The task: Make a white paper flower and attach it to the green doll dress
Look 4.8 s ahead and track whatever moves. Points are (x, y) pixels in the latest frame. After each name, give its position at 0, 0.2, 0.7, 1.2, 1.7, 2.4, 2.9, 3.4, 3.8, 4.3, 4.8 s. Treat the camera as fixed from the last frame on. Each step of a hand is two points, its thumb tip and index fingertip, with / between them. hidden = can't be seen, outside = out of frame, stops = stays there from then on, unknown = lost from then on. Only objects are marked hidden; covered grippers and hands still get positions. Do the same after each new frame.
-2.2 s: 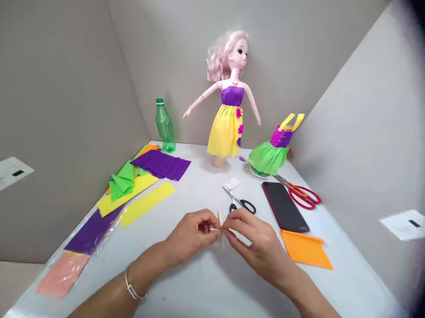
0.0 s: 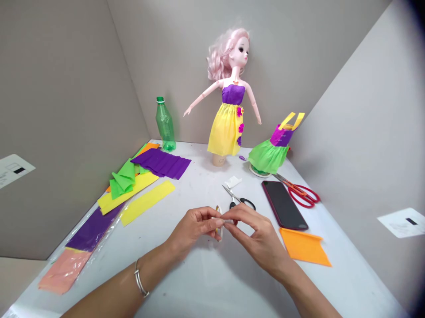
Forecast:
thin double-sided tape roll: (219, 223) (220, 223) (222, 224) (223, 224) (224, 223) (240, 208) stops
folded white paper strip: (224, 221) (222, 220) (226, 227) (226, 228) (227, 230) (226, 230) (223, 226) (224, 228) (225, 230) (224, 226) (223, 224)
left hand: (225, 220)/(225, 223) (226, 221)/(224, 222) (228, 230)/(226, 229) (228, 230)/(226, 229) (226, 231)/(226, 232) (227, 232)/(227, 231) stops
right hand: (227, 223)/(220, 222) (227, 221)/(222, 221) (228, 217)/(224, 213) (232, 214)/(226, 213) (225, 215)/(226, 227) (228, 223)/(231, 221) (228, 223)/(230, 223) (231, 225)/(232, 224) (230, 223)/(230, 223) (229, 223)/(232, 223) (227, 222)/(230, 224)

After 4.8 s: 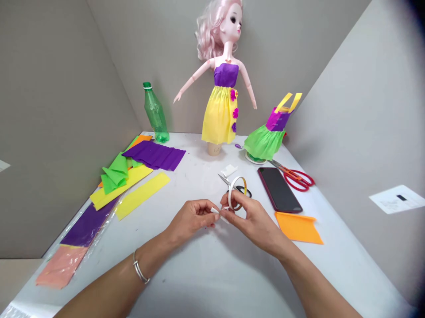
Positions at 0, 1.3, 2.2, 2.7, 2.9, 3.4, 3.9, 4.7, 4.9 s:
thin double-sided tape roll: (238, 193) (216, 229) (226, 227) (232, 223) (233, 223) (232, 224) stops
folded white paper strip: (218, 212) (216, 204) (218, 207) (217, 206) (217, 205) (218, 206) (219, 204) (214, 207) (214, 205)
left hand: (222, 216)/(220, 216) (216, 206)/(215, 212) (217, 206)/(214, 208) (216, 206)/(214, 210) (217, 206)/(213, 210) (216, 205)/(212, 212) (218, 206)/(214, 210) (212, 203)/(208, 210) (212, 206)/(208, 212)
right hand: (222, 209)/(225, 211) (217, 209)/(218, 210) (220, 208)/(221, 207) (220, 206)/(221, 213) (220, 207)/(220, 213) (219, 206)/(218, 213) (219, 206)/(222, 213) (217, 207)/(215, 214) (215, 209)/(213, 215)

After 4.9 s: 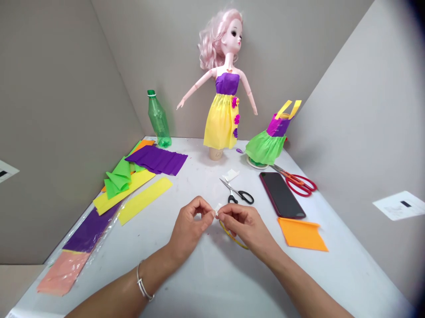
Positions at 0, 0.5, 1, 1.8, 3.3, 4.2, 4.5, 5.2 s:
thin double-sided tape roll: (234, 232) (233, 235) hidden hidden (222, 218) (206, 186) stops
folded white paper strip: (216, 211) (216, 214) (217, 211) (220, 210) (206, 202) (192, 186) stops
black-handled scissors: (235, 191) (235, 191) (235, 191) (235, 191) (238, 193) (216, 210) stops
left hand: (215, 212)/(211, 218) (211, 212)/(211, 220) (213, 214)/(214, 222) (215, 212)/(219, 214) (207, 201)/(208, 199) (194, 188)/(197, 187) (193, 187)/(194, 186) (196, 188)/(198, 186)
right hand: (219, 215)/(216, 221) (220, 214)/(214, 220) (222, 214)/(219, 222) (226, 214)/(221, 221) (244, 201)/(241, 190) (218, 214)/(208, 214) (217, 216)/(208, 216) (215, 215)/(207, 217)

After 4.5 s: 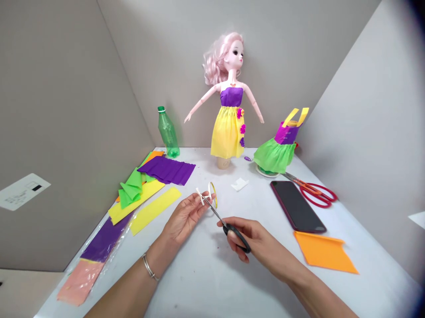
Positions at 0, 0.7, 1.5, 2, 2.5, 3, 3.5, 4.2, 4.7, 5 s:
thin double-sided tape roll: (212, 196) (213, 195) (210, 194) (227, 213) (227, 214) (245, 200) (232, 206) (231, 209) stops
folded white paper strip: (201, 196) (202, 198) (200, 197) (208, 209) (216, 216) (211, 206) (216, 212) (228, 229) (230, 221) (230, 222)
black-handled scissors: (224, 223) (223, 225) (233, 216) (241, 213) (243, 207) stops
left hand: (202, 198)/(202, 196) (204, 199)/(206, 197) (201, 198)/(202, 197) (210, 209)/(212, 207) (219, 215)/(228, 213) (213, 206)/(212, 208) (217, 212)/(221, 211) (231, 226)/(236, 230) (230, 223)/(227, 228) (231, 226)/(227, 231)
right hand: (226, 229)/(217, 228) (224, 228)/(216, 230) (231, 219)/(225, 217) (251, 219)/(246, 220) (226, 229)/(220, 219) (237, 216)/(237, 219) (234, 216)/(229, 213) (229, 223)/(229, 228) (229, 216)/(230, 224) (228, 220)/(231, 231)

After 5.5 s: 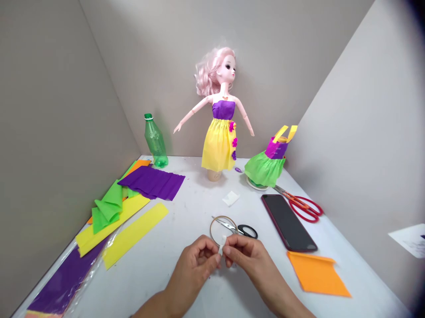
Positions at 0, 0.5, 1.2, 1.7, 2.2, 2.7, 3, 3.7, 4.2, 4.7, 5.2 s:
left hand: (223, 254)/(218, 259) (219, 249)/(217, 254) (215, 253)/(216, 258) stops

